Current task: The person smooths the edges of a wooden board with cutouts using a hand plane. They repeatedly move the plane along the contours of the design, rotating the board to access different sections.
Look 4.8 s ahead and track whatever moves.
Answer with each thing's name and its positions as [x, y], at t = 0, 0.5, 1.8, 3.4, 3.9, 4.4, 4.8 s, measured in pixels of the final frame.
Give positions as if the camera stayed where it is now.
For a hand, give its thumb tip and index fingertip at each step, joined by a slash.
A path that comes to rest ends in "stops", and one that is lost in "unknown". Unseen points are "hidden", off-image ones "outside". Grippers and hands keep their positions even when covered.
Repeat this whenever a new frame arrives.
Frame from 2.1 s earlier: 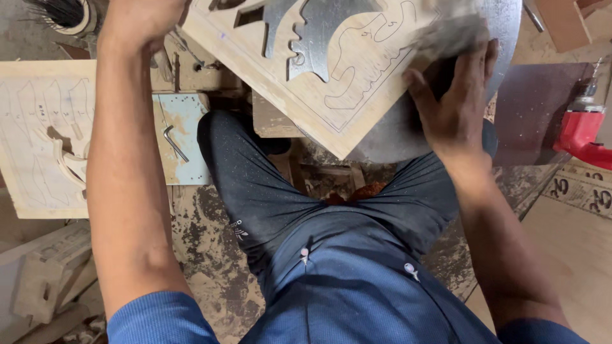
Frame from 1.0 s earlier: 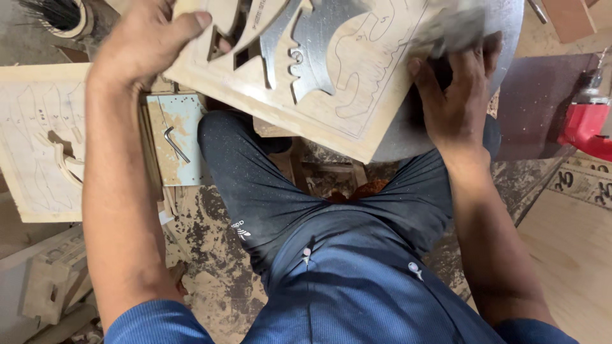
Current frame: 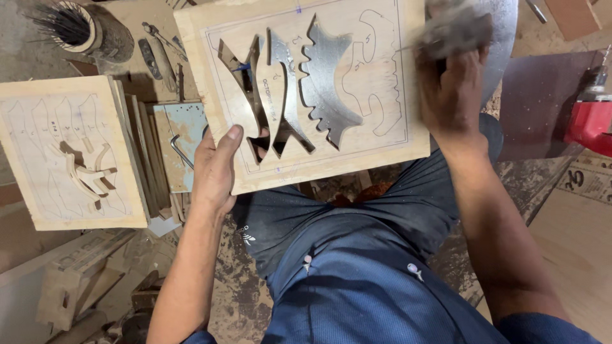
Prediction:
wooden board with octopus pattern cutouts: [308, 86] [324, 105] [314, 101] [319, 25] [310, 28] [305, 50] [305, 70]
left hand: [239, 131]/[249, 120] [272, 175]/[283, 170] [250, 155]/[257, 144] unknown
right hand: [419, 47]/[418, 41] [422, 39]/[427, 34] [423, 40]/[429, 49] [385, 96]/[440, 59] [391, 89]/[437, 47] [412, 74]/[422, 47] [421, 56]/[417, 29]

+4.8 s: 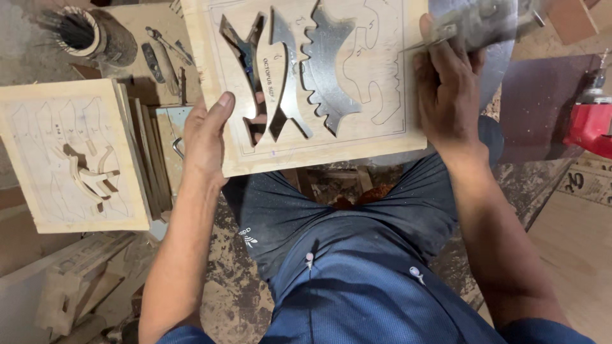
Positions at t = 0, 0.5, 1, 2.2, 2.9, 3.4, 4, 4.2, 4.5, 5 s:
wooden board with octopus pattern cutouts: [308, 75] [309, 69] [308, 67] [304, 60] [303, 70] [316, 103] [344, 120] [333, 111] [312, 95] [305, 63]
left hand: [230, 97]/[243, 83] [229, 90]/[243, 78] [227, 84]/[241, 74] [220, 72]/[233, 60] [225, 101]/[240, 92] [271, 171]/[289, 169] [321, 204]/[341, 200] [298, 193]/[313, 186] [301, 202]/[315, 194] [230, 136]/[239, 131]
right hand: [423, 60]/[419, 33] [424, 58]/[423, 34] [422, 58]/[419, 34] [418, 62]/[424, 37] [417, 48]/[427, 26] [422, 47]/[429, 32] [411, 44]/[409, 24] [423, 49]/[411, 29] [416, 42]/[417, 27] [421, 50]/[427, 37]

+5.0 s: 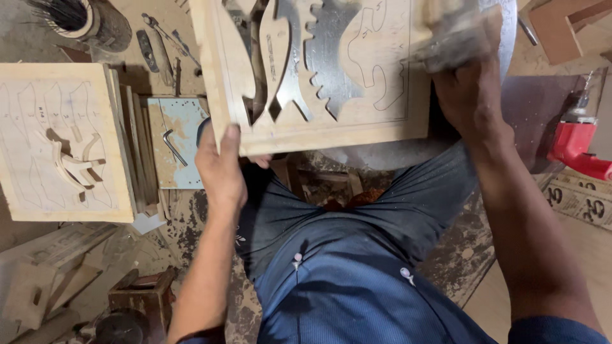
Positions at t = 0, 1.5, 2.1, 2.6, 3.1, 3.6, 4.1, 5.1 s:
wooden board with octopus pattern cutouts: [314, 54] [357, 9] [319, 23] [313, 38] [309, 52] [316, 98] [318, 93] [313, 38]
left hand: [232, 123]/[240, 119] outside outside [225, 29]/[241, 33] [224, 71]/[242, 72] [278, 162]/[300, 158] [274, 154]/[290, 150] [223, 99]/[226, 82]
right hand: [428, 50]/[434, 38] [418, 81]/[456, 47] [425, 63]/[432, 58] [425, 57]/[427, 48] [422, 54]/[429, 46] [412, 30]/[431, 8] [437, 43]/[434, 29] [429, 52]/[429, 46]

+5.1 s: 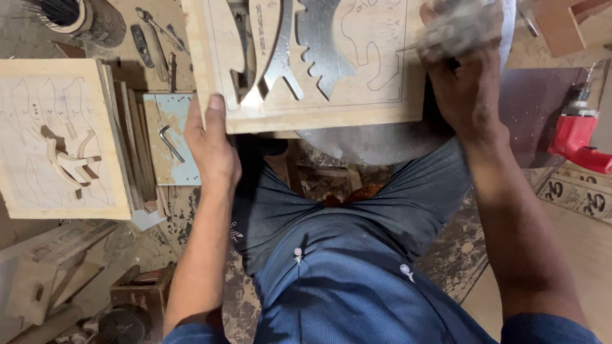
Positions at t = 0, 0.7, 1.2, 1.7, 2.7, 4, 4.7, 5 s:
wooden board with octopus pattern cutouts: [304, 36] [349, 8] [373, 4] outside [312, 9] [302, 15] [322, 78] [325, 75]
right hand: [422, 48]/[423, 41] [403, 75]/[441, 42] [401, 87]/[451, 54] [413, 72]/[441, 43] [426, 47]/[424, 22] [418, 46]/[421, 15] [424, 23]/[434, 15] [430, 39]/[439, 23]

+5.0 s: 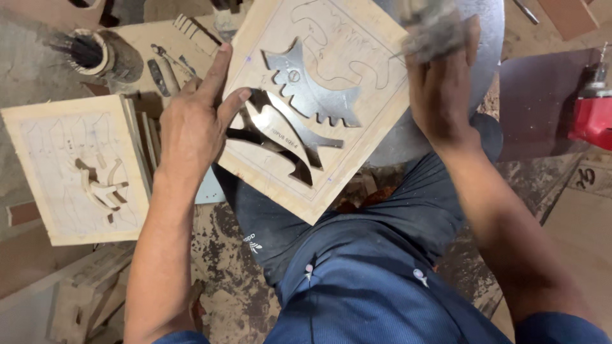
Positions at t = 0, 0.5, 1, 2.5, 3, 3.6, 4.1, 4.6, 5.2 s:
wooden board with octopus pattern cutouts: [314, 96] [308, 95] [303, 94] [316, 110] [330, 130] [347, 132] [376, 135] [394, 130] [406, 119]
left hand: [250, 94]/[224, 43] [248, 90]/[221, 39] [244, 90]/[218, 41] [373, 48]/outside [367, 51]/[388, 13] [369, 46]/[384, 7] [366, 49]/[366, 3] [363, 50]/[356, 1] [365, 53]/[368, 7]
right hand: [413, 49]/[419, 34] [408, 48]/[424, 21] [407, 40]/[407, 38] [394, 33]/[409, 18] [399, 79]/[403, 49] [492, 167]/[494, 138] [421, 217]/[404, 222] [445, 206]/[422, 207] [466, 197]/[458, 179]

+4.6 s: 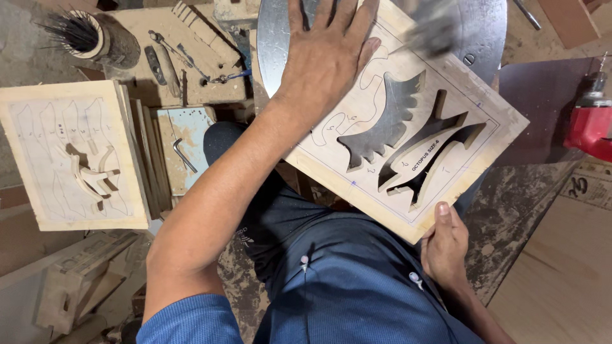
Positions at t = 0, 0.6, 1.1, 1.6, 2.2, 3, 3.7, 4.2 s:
wooden board with octopus pattern cutouts: [402, 124] [415, 113] [439, 97] [473, 43] [472, 20] [463, 35] [450, 64] [444, 65]
left hand: [377, 41]/outside [378, 44]/outside [376, 52]/[384, 6] [380, 66]/[361, 14] [376, 57]/[348, 13] [370, 41]/outside [372, 30]/outside [362, 33]/outside
right hand: [447, 203]/[423, 203] [470, 194]/[462, 177] [524, 141]/[545, 121] [565, 10]/outside outside outside [549, 73]/[574, 38] [530, 102]/[558, 71]

